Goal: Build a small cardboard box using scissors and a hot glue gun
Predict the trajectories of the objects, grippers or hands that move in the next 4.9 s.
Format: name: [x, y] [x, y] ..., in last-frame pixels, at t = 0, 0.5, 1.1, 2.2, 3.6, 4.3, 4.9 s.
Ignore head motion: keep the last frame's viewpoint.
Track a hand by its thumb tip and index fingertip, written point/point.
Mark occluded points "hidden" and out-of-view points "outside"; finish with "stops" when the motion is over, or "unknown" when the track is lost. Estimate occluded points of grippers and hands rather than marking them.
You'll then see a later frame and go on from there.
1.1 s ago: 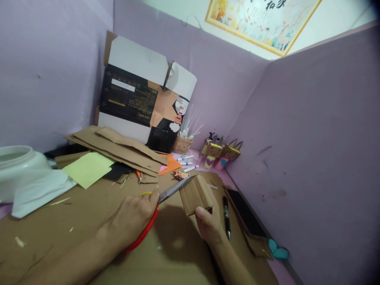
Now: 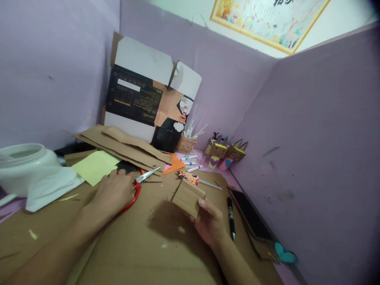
small cardboard box: [188, 199] [172, 214] [181, 204] [172, 206] [171, 203] [175, 208] [175, 217]
left hand: [135, 183]/[136, 180] [166, 191]/[156, 206] [155, 176]/[154, 171] [169, 191]/[168, 180] [169, 195]/[173, 183] [177, 200]/[176, 188] [177, 207]/[176, 199]
right hand: [199, 202]/[189, 183] [183, 218]/[174, 197] [193, 210]/[181, 187] [179, 197]/[175, 184] [172, 207]/[174, 186] [178, 205]/[179, 193] [186, 198]/[180, 201]

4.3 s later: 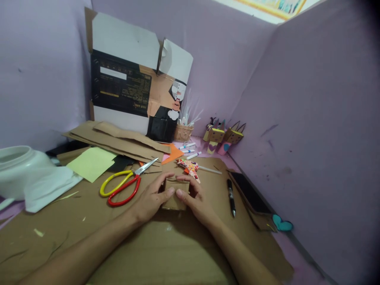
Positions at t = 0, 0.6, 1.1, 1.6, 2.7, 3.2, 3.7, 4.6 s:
scissors with red and yellow handles: [135, 173] [135, 173] [135, 173] [135, 173] hidden [142, 173] [127, 174] [127, 175]
small cardboard box: [175, 195] [176, 203] [181, 211] [181, 192] [200, 177] [200, 175] [169, 191] [168, 193]
left hand: [175, 187]/[175, 176] [177, 194]/[176, 186] [180, 206]/[178, 196] [176, 184]/[168, 177] unknown
right hand: [178, 191]/[178, 181] [184, 184]/[179, 188] [183, 194]/[184, 198] [180, 195]/[182, 175] [201, 174]/[202, 166] [201, 180]/[207, 167] [173, 193]/[174, 177] [177, 195]/[166, 194]

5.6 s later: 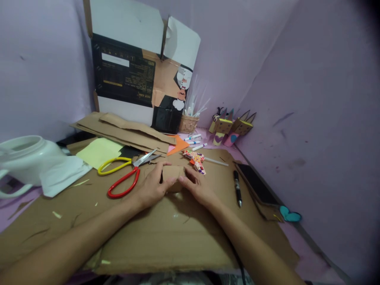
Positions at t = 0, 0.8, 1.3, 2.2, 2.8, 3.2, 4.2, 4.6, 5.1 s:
small cardboard box: [173, 178] [176, 180] [176, 181] [174, 181] [175, 179] [175, 179] [180, 187] [181, 188] [175, 183]
left hand: [176, 177]/[171, 165] [172, 177]/[177, 168] [172, 179]/[177, 175] [171, 180]/[173, 184] [170, 179]/[172, 185] [171, 183]/[172, 173] [175, 174]/[178, 174] [175, 175]/[177, 175] [171, 167]/[172, 170]

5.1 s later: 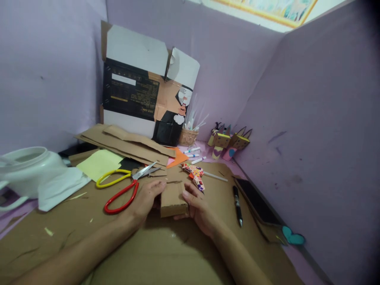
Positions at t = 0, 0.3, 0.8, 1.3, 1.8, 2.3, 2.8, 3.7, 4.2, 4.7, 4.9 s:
small cardboard box: [174, 199] [176, 189] [179, 191] [178, 195] [179, 197] [178, 196] [175, 197] [177, 203] [172, 197] [172, 195] [170, 195]
left hand: [171, 182]/[172, 184] [168, 177]/[170, 177] [166, 177]/[169, 178] [176, 204]/[173, 179] [179, 196]/[176, 180] [174, 181]/[170, 184] [177, 192]/[174, 184] [167, 202]/[179, 185] [168, 192]/[167, 189] stops
right hand: [182, 192]/[178, 184] [185, 203]/[182, 177] [185, 202]/[183, 176] [185, 198]/[184, 176] [179, 197]/[181, 182] [167, 217]/[181, 177] [173, 212]/[176, 181] [186, 194]/[183, 182] [221, 181]/[228, 178] [211, 178]/[215, 173] [189, 178]/[194, 174]

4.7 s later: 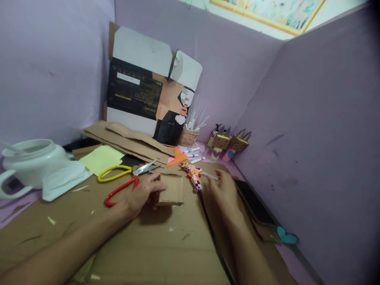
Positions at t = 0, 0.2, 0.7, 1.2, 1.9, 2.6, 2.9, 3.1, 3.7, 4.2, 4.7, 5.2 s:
small cardboard box: [170, 191] [168, 191] [167, 189] [164, 188] [166, 189] [166, 189] [166, 189] [165, 189] [171, 193] [173, 188] [179, 186] [176, 187]
floral-patterned hot glue gun: [194, 173] [190, 169] [213, 167] [194, 180] [189, 183] [190, 183] [191, 182] [193, 182] [205, 169] [192, 176] stops
left hand: [166, 186]/[166, 183] [166, 185]/[165, 184] [165, 186]/[166, 181] [162, 183]/[161, 179] [165, 185]/[164, 179] [164, 185]/[163, 179] [163, 183]/[162, 176] [162, 183]/[161, 176] [166, 199]/[170, 178] [169, 198]/[171, 174] [163, 193]/[182, 185] [171, 194]/[177, 171]
right hand: [209, 177]/[213, 173] [187, 177]/[192, 173] [201, 174]/[202, 174] [190, 191]/[188, 186] [185, 194]/[184, 188] [186, 194]/[187, 191] [187, 193]/[187, 189] [189, 193]/[187, 188] [200, 178]/[198, 177] [191, 178]/[193, 185] [184, 187]/[182, 170] [176, 200]/[182, 175]

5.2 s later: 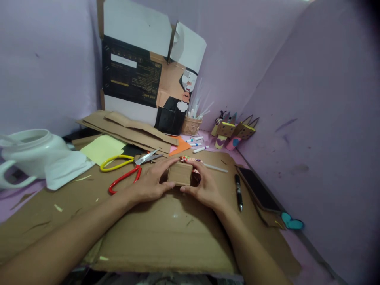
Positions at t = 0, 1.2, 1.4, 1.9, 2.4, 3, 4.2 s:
small cardboard box: [180, 175] [177, 190] [175, 187] [177, 187] [175, 191] [176, 195] [177, 195]
left hand: [175, 182]/[180, 159] [171, 201]/[175, 174] [172, 186]/[173, 171] [169, 162]/[173, 188] [177, 176]/[175, 174] [182, 184]/[178, 174] [178, 185]/[181, 175]
right hand: [180, 188]/[185, 163] [179, 206]/[180, 179] [186, 188]/[183, 169] [177, 189]/[180, 167] [176, 188]/[178, 171] [184, 187]/[179, 175] [183, 188]/[178, 175]

